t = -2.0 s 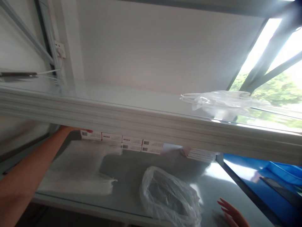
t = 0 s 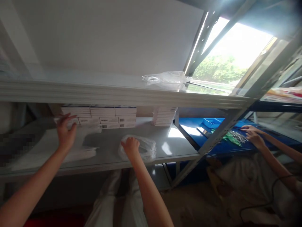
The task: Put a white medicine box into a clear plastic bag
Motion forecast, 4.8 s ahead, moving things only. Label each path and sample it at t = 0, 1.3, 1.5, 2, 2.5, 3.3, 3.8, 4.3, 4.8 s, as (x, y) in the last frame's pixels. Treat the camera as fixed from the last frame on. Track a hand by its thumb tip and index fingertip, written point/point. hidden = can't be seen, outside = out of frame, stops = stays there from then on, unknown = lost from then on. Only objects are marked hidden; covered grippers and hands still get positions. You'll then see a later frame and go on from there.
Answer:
clear plastic bag: (139, 149) (126, 157) (128, 154) (121, 157) (120, 153) (124, 149) (127, 142) (126, 143) (128, 145)
right hand: (122, 142)/(126, 144) (136, 155)/(137, 143) (142, 151)/(139, 149) (144, 148)/(146, 145) (164, 149)/(162, 144) (162, 136)/(163, 140) (139, 145)/(144, 137) (133, 152)/(132, 151) (150, 150)/(147, 148)

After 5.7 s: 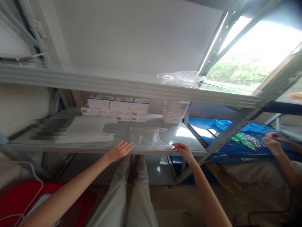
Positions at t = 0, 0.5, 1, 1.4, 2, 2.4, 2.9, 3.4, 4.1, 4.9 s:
left hand: (127, 149)/(132, 148) (129, 132)/(126, 135) (130, 131)/(130, 132) (129, 125)/(128, 126) (134, 152)/(133, 145) (125, 146)/(128, 145) (122, 146)/(129, 143) (122, 144)/(126, 143) (130, 146)/(130, 145) (128, 147)/(131, 146)
right hand: (174, 147)/(172, 146) (149, 155)/(145, 148) (134, 154)/(130, 151) (134, 154)/(127, 148) (169, 148)/(167, 146) (170, 147)/(169, 147) (171, 146)/(170, 146) (161, 145)/(159, 144) (160, 148)/(158, 141) (160, 141)/(159, 144)

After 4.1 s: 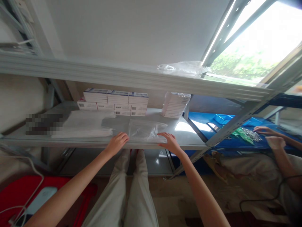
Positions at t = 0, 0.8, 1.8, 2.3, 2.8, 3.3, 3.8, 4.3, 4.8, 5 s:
clear plastic bag: (143, 131) (143, 133) (144, 133) (145, 132) (145, 131) (147, 131) (147, 132) (144, 135) (142, 137) (139, 138)
left hand: (128, 140)/(128, 140) (126, 141)/(130, 140) (125, 141)/(130, 137) (123, 142)/(129, 142) (142, 132)/(141, 126) (139, 130)/(138, 123) (140, 129)/(133, 123) (132, 138)/(134, 148) (125, 143)/(130, 148) (120, 145)/(127, 150)
right hand: (159, 142)/(157, 135) (159, 135)/(158, 138) unknown

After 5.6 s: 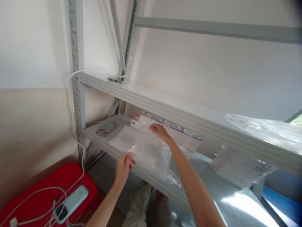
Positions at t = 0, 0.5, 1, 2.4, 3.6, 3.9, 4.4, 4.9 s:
clear plastic bag: (152, 152) (129, 141) (126, 143) (134, 144) (130, 143) (130, 143) (129, 141) (128, 142)
left hand: (132, 153)/(135, 157) (116, 140)/(117, 148) (113, 140)/(113, 141) (126, 132)/(123, 128) (146, 173)/(155, 162) (146, 172)/(150, 165) (145, 167)/(149, 162) unknown
right hand: (150, 128)/(150, 130) (131, 126)/(133, 125) (131, 125)/(133, 123) (132, 158)/(142, 145) (152, 148)/(151, 141) (151, 148)/(150, 142) (149, 144)/(149, 135) (150, 141)/(150, 136)

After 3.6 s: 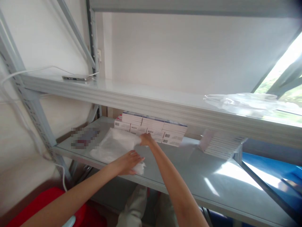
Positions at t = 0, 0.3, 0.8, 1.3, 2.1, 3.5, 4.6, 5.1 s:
clear plastic bag: (116, 147) (115, 147) (113, 146) (112, 146) (117, 144) (108, 136) stops
stack of white medicine boxes: (223, 139) (223, 139) (223, 139) (223, 139) (223, 139) (227, 141) (197, 173) (199, 175)
clear plastic wrapping bag: (223, 136) (223, 136) (223, 136) (223, 136) (223, 136) (231, 140) (197, 167) (196, 160)
left hand: (137, 176)/(145, 161) (137, 175)/(140, 166) (136, 168)/(139, 163) unknown
right hand: (141, 146)/(139, 138) (140, 146)/(138, 141) (137, 143)/(135, 133) (138, 139)/(137, 134) (138, 141)/(137, 136) (235, 137)/(241, 136) (198, 166)/(194, 159) (216, 163)/(212, 163)

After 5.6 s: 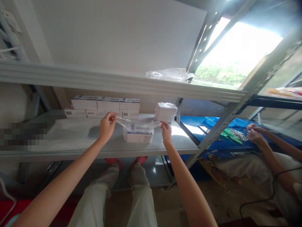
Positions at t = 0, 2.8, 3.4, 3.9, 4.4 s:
clear plastic wrapping bag: (139, 127) (141, 142) stops
left hand: (118, 118)/(119, 115) (129, 129)/(130, 124) (133, 141)/(131, 128) (133, 141)/(131, 131) unknown

